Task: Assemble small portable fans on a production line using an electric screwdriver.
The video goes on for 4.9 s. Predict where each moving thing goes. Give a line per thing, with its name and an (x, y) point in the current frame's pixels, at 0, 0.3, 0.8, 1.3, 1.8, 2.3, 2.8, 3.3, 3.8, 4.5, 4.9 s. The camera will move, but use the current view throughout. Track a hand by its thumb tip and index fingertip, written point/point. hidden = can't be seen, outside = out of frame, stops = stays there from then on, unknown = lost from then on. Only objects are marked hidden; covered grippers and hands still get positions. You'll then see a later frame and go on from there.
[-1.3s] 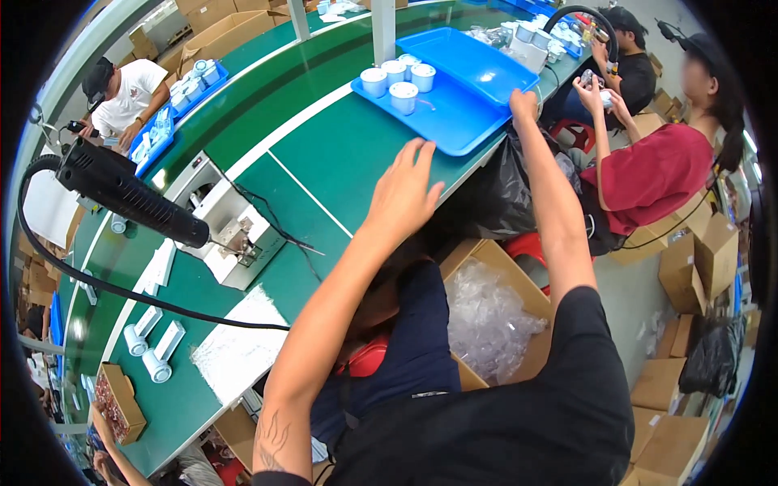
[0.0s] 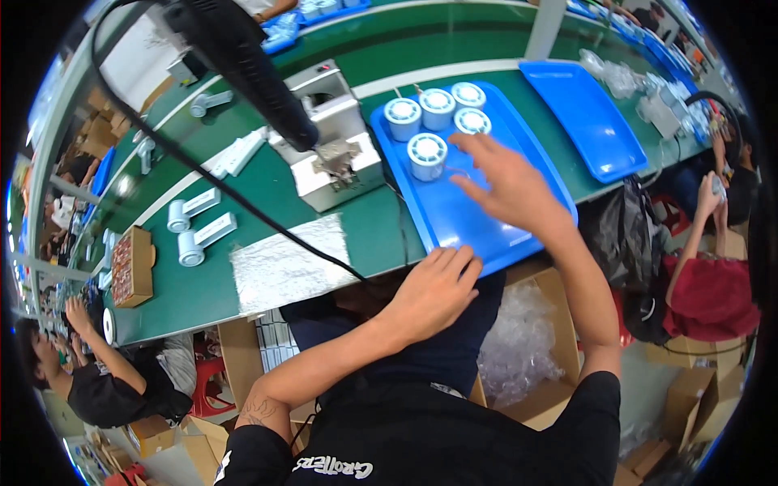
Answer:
round light-blue fan head: (427, 156) (453, 146) (281, 267) (291, 262) (305, 279) (294, 303) (291, 298) (283, 284) (305, 272) (293, 277) (294, 280)
light-blue Speed FAN handle: (247, 152) (247, 152) (247, 152) (248, 145) (254, 202) (258, 229) (259, 235) (238, 233) (309, 243) (325, 266) (327, 270)
left hand: (474, 293)/(480, 267) (350, 342)/(340, 341) (232, 191)/(225, 173) (250, 152)/(243, 139) (259, 220)/(251, 186) (258, 245)/(274, 220) (255, 247)/(273, 220) (250, 229)/(264, 204) (337, 270)/(315, 226) (341, 294)/(316, 243) (339, 294)/(318, 252)
right hand: (461, 174)/(465, 137) (463, 171)/(471, 128) (311, 282)/(292, 236) (296, 277)/(301, 230) (317, 303)/(300, 236) (305, 335)/(287, 267) (305, 329)/(283, 268) (308, 301)/(280, 260) (303, 270)/(298, 227) (322, 278)/(312, 241) (324, 285)/(317, 247)

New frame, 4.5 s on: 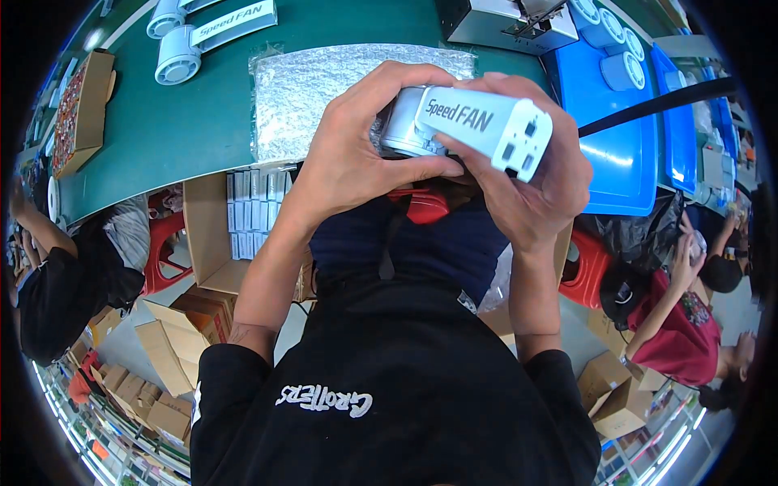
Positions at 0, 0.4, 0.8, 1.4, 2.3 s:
round light-blue fan head: (407, 122) (407, 126) (373, 43) outside outside
round light-blue fan head: (622, 72) (622, 72) (622, 72) (622, 72) (456, 198)
light-blue Speed FAN handle: (480, 125) (480, 133) outside outside outside
light-blue Speed FAN handle: outside outside outside outside (373, 101)
left hand: (450, 166)/(451, 82) (444, 165)/(446, 96) (389, 62)/(367, 7) outside (362, 134)/(360, 83)
right hand: (447, 138)/(495, 84) (447, 150)/(490, 94) (484, 132)/(484, 72) (465, 223)/(451, 171) (447, 243)/(469, 154)

